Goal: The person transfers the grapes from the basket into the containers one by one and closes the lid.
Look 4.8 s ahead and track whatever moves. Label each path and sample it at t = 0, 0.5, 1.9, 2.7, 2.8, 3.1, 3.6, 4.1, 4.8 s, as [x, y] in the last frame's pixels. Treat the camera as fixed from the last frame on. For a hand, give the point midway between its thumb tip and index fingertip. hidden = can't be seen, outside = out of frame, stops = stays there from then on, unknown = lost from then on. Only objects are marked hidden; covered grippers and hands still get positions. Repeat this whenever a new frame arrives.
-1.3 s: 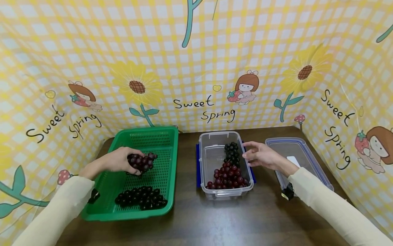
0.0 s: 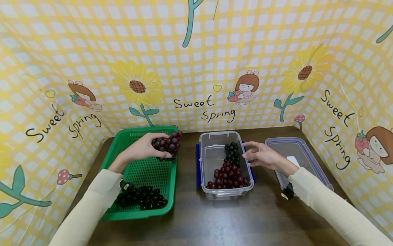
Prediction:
dark purple grape bunch: [168, 144] [180, 136] [212, 133] [221, 139] [222, 140] [224, 143] [224, 145] [221, 148] [216, 148]
left hand: [167, 147] [179, 139] [208, 134] [215, 140] [215, 141] [215, 142] [216, 144] [214, 147] [212, 139]

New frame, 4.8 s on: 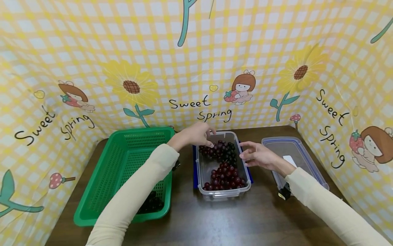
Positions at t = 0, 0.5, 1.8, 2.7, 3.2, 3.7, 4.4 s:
large black grape bunch: [149, 202] [149, 202] [149, 202] [147, 199] [147, 199] [148, 195] [148, 186]
left hand: [208, 140] [200, 146] [147, 193] [135, 199] [137, 198] [137, 193] [137, 180]

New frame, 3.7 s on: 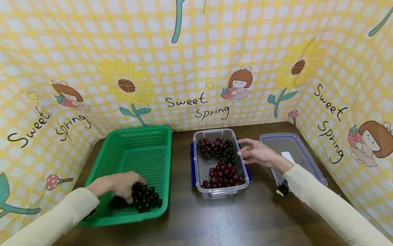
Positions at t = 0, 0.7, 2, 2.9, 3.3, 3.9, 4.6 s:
large black grape bunch: [139, 197] [139, 186] [151, 148] [175, 141] [188, 140] [207, 142] [214, 152]
left hand: [135, 192] [134, 180] [142, 146] [166, 139] [179, 137] [196, 139] [206, 150]

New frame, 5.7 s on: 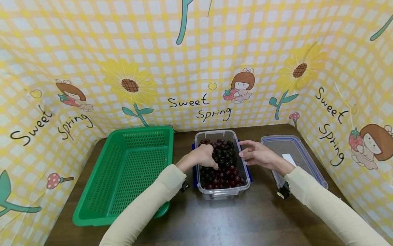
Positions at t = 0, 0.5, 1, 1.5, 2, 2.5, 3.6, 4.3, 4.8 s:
left hand: [207, 164] [206, 158] [203, 157] [206, 155] [233, 151] [262, 163] [268, 165] [267, 167] [264, 167]
right hand: [232, 148] [232, 147] [232, 147] [233, 148] [254, 139] [278, 141] [292, 154] [298, 158] [301, 159]

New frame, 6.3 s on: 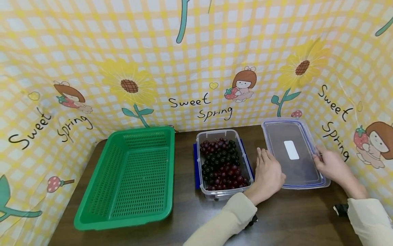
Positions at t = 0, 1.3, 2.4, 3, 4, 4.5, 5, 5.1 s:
clear plastic lid with blue trim: [294, 151] [254, 138] [224, 152] [222, 153] [218, 135] [221, 127] [228, 125] [228, 126]
left hand: [267, 160] [224, 153] [192, 152] [190, 152] [183, 136] [186, 132] [189, 136] [190, 137]
right hand: [305, 151] [268, 135] [238, 147] [236, 145] [236, 131] [240, 128] [243, 127] [244, 128]

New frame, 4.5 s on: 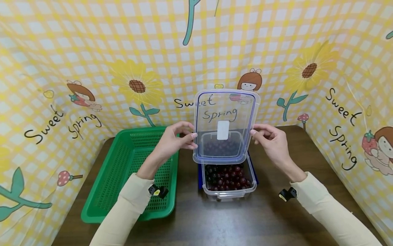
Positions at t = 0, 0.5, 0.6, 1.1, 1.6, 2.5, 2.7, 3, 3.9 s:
clear plastic lid with blue trim: [224, 127] [231, 126] [232, 127] [230, 137] [228, 146] [228, 152] [228, 154] [227, 157] [227, 159]
left hand: [190, 132] [194, 136] [194, 137] [192, 135] [197, 140] [198, 144] [199, 146] [198, 149] [198, 152]
right hand: [244, 129] [247, 128] [248, 129] [248, 132] [244, 138] [239, 146] [238, 148] [237, 149] [237, 152]

